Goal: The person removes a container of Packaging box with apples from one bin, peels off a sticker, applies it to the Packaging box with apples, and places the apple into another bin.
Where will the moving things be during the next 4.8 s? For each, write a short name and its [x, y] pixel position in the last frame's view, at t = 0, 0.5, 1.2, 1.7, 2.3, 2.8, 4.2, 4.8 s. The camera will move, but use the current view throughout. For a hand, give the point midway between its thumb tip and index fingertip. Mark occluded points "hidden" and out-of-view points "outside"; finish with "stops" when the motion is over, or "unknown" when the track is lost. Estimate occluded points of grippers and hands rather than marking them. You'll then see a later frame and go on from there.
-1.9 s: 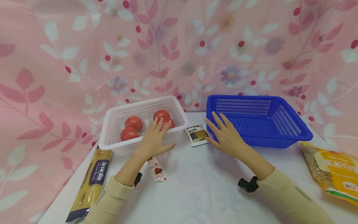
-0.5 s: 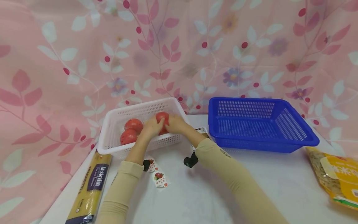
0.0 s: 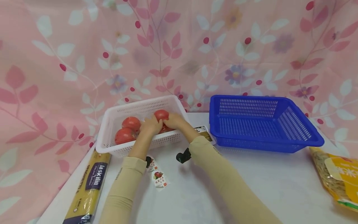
clear plastic box of red fruit: [162, 121] [162, 120] [162, 120] [160, 117] [162, 108] [184, 117] [209, 173] [209, 173]
left hand: [156, 118] [154, 117] [156, 116] [157, 112] [158, 101] [178, 113] [203, 182] [200, 181]
right hand: [162, 119] [161, 118] [161, 118] [160, 112] [165, 100] [189, 110] [219, 175] [216, 175]

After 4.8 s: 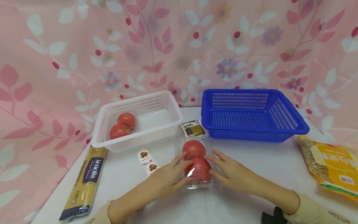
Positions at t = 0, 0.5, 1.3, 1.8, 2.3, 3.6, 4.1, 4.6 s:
white sticker backing strip: [149, 163] [149, 163] [149, 163] [151, 168] [151, 167] [179, 153] [180, 158] [181, 158]
fruit label sticker: [145, 157] [145, 157] [145, 157] hidden hidden [180, 140] [186, 136] [191, 136]
left hand: [191, 172] [177, 172] [147, 160] [150, 167] [150, 166] [185, 154] [183, 152] [181, 158]
right hand: [206, 166] [205, 164] [180, 173] [174, 173] [175, 174] [187, 150] [192, 144] [198, 139]

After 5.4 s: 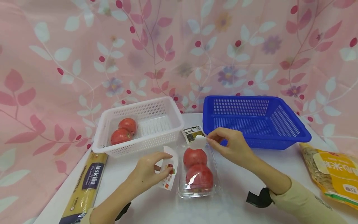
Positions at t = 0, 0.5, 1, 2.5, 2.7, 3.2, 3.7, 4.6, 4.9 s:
white sticker backing strip: [169, 168] [160, 175] [153, 176] [157, 171] stops
fruit label sticker: [199, 142] [200, 146] [198, 151] [197, 162] stops
left hand: [171, 166] [163, 169] [157, 174] [197, 165] [197, 169] [195, 183] [189, 178] [196, 166] [197, 165]
right hand: [206, 142] [205, 148] [204, 155] [201, 171] [200, 175] [203, 177] [207, 171] [200, 165] [198, 164]

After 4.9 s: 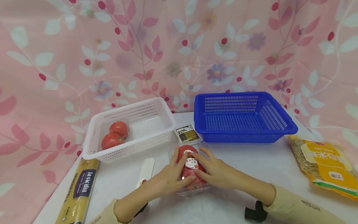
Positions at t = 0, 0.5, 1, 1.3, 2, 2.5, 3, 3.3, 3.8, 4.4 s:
clear plastic box of red fruit: [191, 168] [193, 166] [195, 154] [206, 137] [238, 108] [251, 108] [253, 116] [252, 119] stops
fruit label sticker: [191, 161] [193, 158] [197, 147] [208, 129] [239, 100] [253, 99] [256, 109] [254, 113] stops
left hand: [190, 164] [192, 167] [194, 160] [206, 142] [238, 107] [252, 105] [255, 112] [254, 116] [252, 118] [246, 114]
right hand: [191, 163] [193, 162] [198, 152] [210, 135] [240, 104] [254, 101] [258, 110] [255, 112] stops

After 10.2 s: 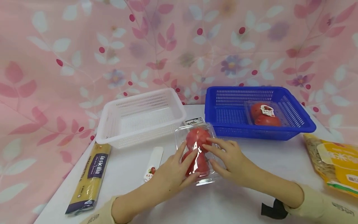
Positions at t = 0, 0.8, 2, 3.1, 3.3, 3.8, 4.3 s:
clear plastic box of red fruit: [197, 153] [200, 165] stops
white sticker backing strip: [153, 164] [153, 164] [153, 164] [158, 179] [159, 182] [160, 182] [156, 176]
left hand: [198, 162] [198, 172] [152, 167] [154, 192] [155, 196] [158, 186] [165, 171]
right hand: [206, 155] [209, 169] [208, 167] [183, 184] [184, 184] [184, 184] [186, 181]

